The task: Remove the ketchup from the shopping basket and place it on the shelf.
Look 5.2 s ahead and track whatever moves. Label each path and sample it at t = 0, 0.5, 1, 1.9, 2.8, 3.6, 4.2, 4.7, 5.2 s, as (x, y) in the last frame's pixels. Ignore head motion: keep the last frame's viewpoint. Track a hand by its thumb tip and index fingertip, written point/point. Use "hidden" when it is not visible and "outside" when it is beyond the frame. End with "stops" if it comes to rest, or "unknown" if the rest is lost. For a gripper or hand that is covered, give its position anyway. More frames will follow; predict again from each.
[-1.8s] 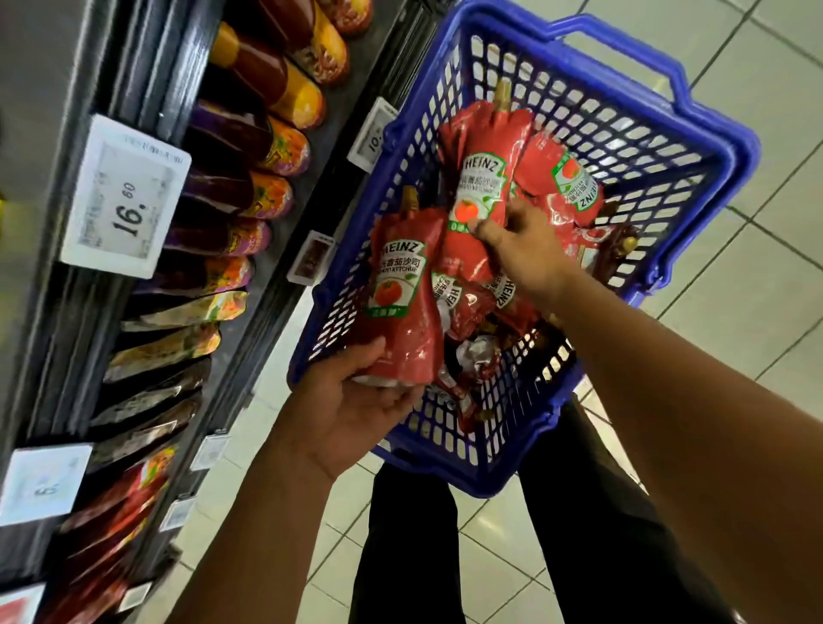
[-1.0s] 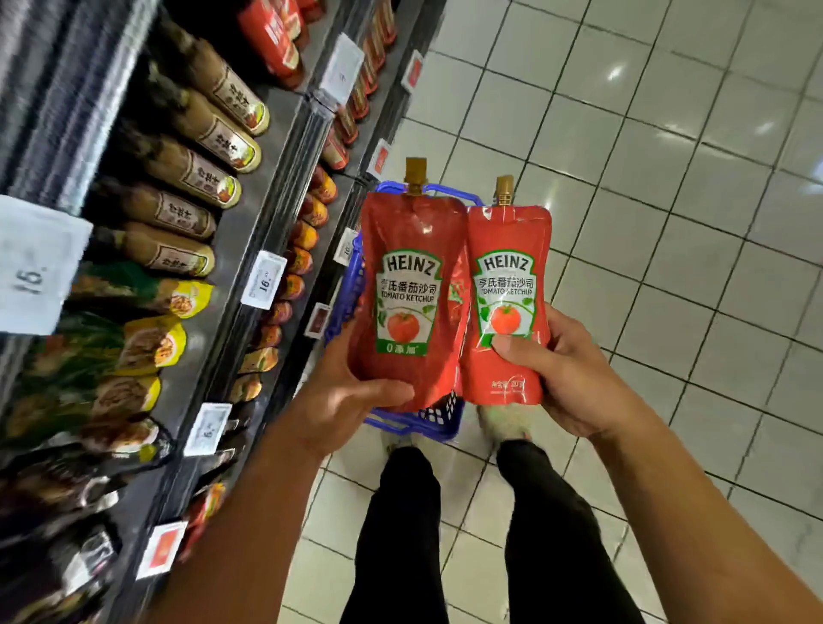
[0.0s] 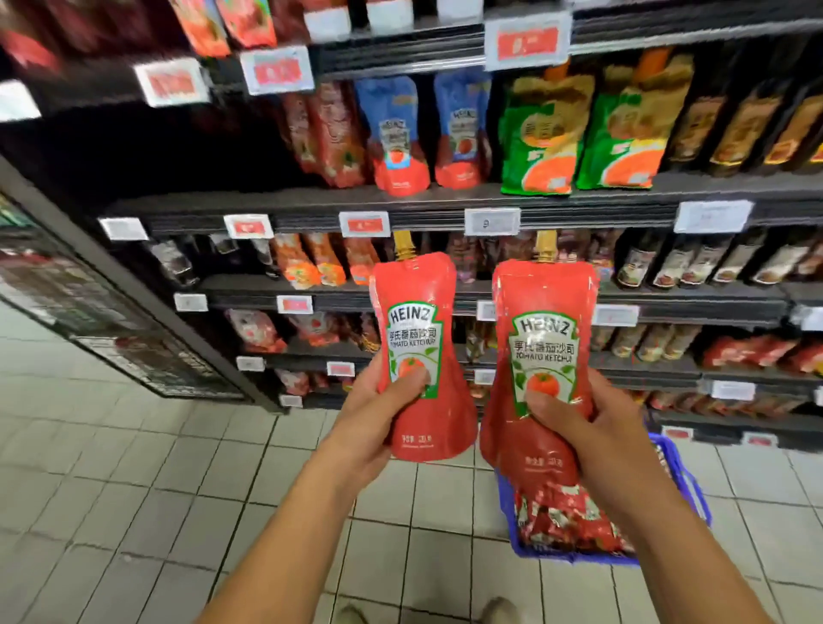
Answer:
red Heinz ketchup pouch: (418, 354) (141, 338) (18, 262) (49, 10) outside outside outside outside outside
red Heinz ketchup pouch: (543, 371) (174, 324) (3, 239) outside outside outside outside outside outside
left hand: (426, 378)/(430, 351) (110, 351)/(132, 327) outside outside (50, 14)/outside (80, 28)/outside (85, 35)/(34, 10) (79, 79)/(74, 56) (222, 173)/(212, 160)
right hand: (525, 398)/(526, 367) (164, 362)/(186, 325) (2, 270)/(7, 242) outside outside (108, 23)/outside (107, 20)/(134, 2) (80, 30)/(74, 16) (220, 164)/(205, 151)

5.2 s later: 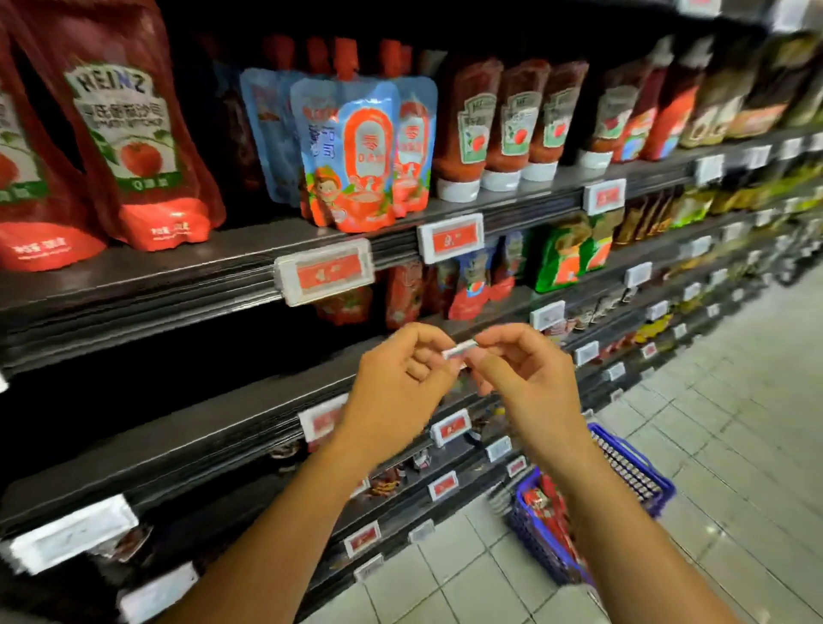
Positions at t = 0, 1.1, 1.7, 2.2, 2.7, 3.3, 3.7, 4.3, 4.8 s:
red Heinz ketchup pouch: hidden hidden hidden (561, 494) (561, 494) (556, 499) (562, 501) (595, 498) (640, 448)
red Heinz ketchup pouch: hidden hidden hidden (586, 503) (586, 503) (583, 504) (593, 489) (651, 473) (689, 471)
left hand: (455, 361)/(455, 352) (733, 434)/(737, 425) (671, 395)/(674, 389) (606, 433)/(610, 427) (562, 477)/(566, 478) (551, 494)/(557, 486) (556, 501)/(555, 491) (597, 502)/(595, 497) (652, 452)/(637, 452)
right hand: (469, 352)/(474, 344) (790, 469)/(796, 467) (739, 421)/(736, 414) (684, 445)/(683, 438) (612, 498)/(613, 499) (588, 511)/(591, 526) (602, 499)/(605, 497) (664, 460)/(654, 462) (694, 449)/(668, 459)

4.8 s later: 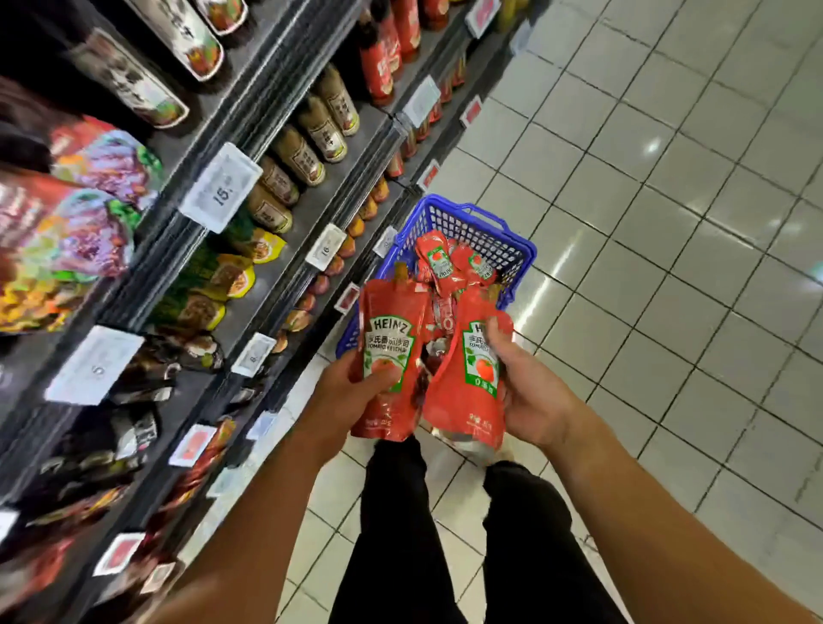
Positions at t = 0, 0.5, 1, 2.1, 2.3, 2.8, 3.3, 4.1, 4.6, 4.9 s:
red Heinz ketchup pouch: (390, 356) (309, 574) outside hidden hidden hidden hidden hidden hidden hidden
red Heinz ketchup pouch: (473, 367) (445, 496) hidden hidden hidden hidden hidden hidden hidden hidden
left hand: (400, 371)/(395, 351) (345, 577)/(325, 514) outside unknown
right hand: (482, 324)/(449, 343) (424, 505)/(394, 434) outside unknown

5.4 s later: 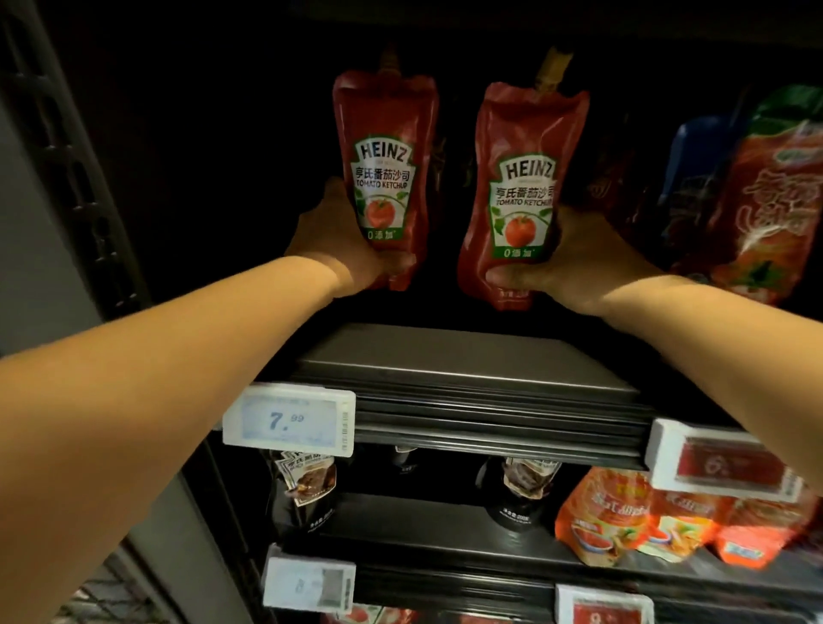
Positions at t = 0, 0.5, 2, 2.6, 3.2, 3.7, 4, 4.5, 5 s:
red Heinz ketchup pouch: (383, 184) (390, 168) (382, 161) (374, 156) hidden hidden hidden hidden hidden
red Heinz ketchup pouch: (523, 198) (470, 178) (453, 168) (446, 163) hidden hidden hidden hidden hidden
left hand: (418, 255)/(366, 188) (415, 217)/(380, 185) (408, 219)/(349, 190) (481, 269)/(467, 249) outside unknown
right hand: (484, 280)/(498, 227) (434, 234)/(462, 201) (436, 216)/(501, 183) (483, 283)/(492, 262) outside unknown

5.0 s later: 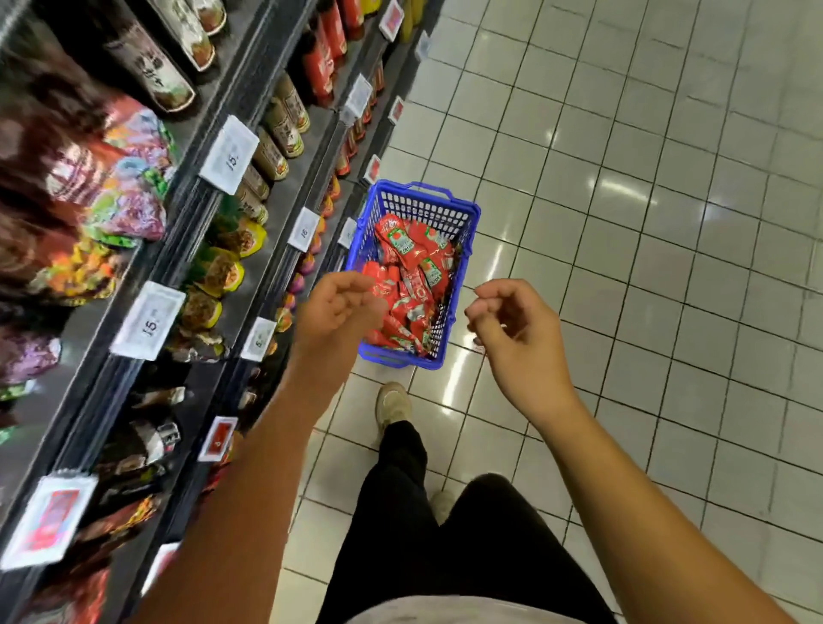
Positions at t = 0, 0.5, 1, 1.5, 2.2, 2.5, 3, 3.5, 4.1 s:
red Heinz ketchup pouch: (399, 239) (399, 239) (399, 239) (399, 239) (398, 245) (397, 248) (389, 251) (388, 254) (380, 236)
red Heinz ketchup pouch: (431, 272) (431, 272) (431, 272) (431, 272) (430, 273) (430, 271) (428, 273) (430, 261) (439, 229)
left hand: (385, 302)/(374, 284) (399, 190)/(389, 186) (408, 224)/(406, 218) (392, 256)/(400, 244) (392, 238)/(402, 224) (391, 245)/(392, 236) (401, 254)/(390, 259) (402, 256)/(396, 261) (394, 240)/(389, 247)
right hand: (474, 305)/(474, 297) (484, 204)/(483, 193) (452, 228)/(451, 218) (433, 266)/(444, 263) (424, 266)/(439, 256) (424, 270)/(435, 257) (420, 265)/(430, 253) (428, 228)/(423, 239) (456, 194)/(445, 203)

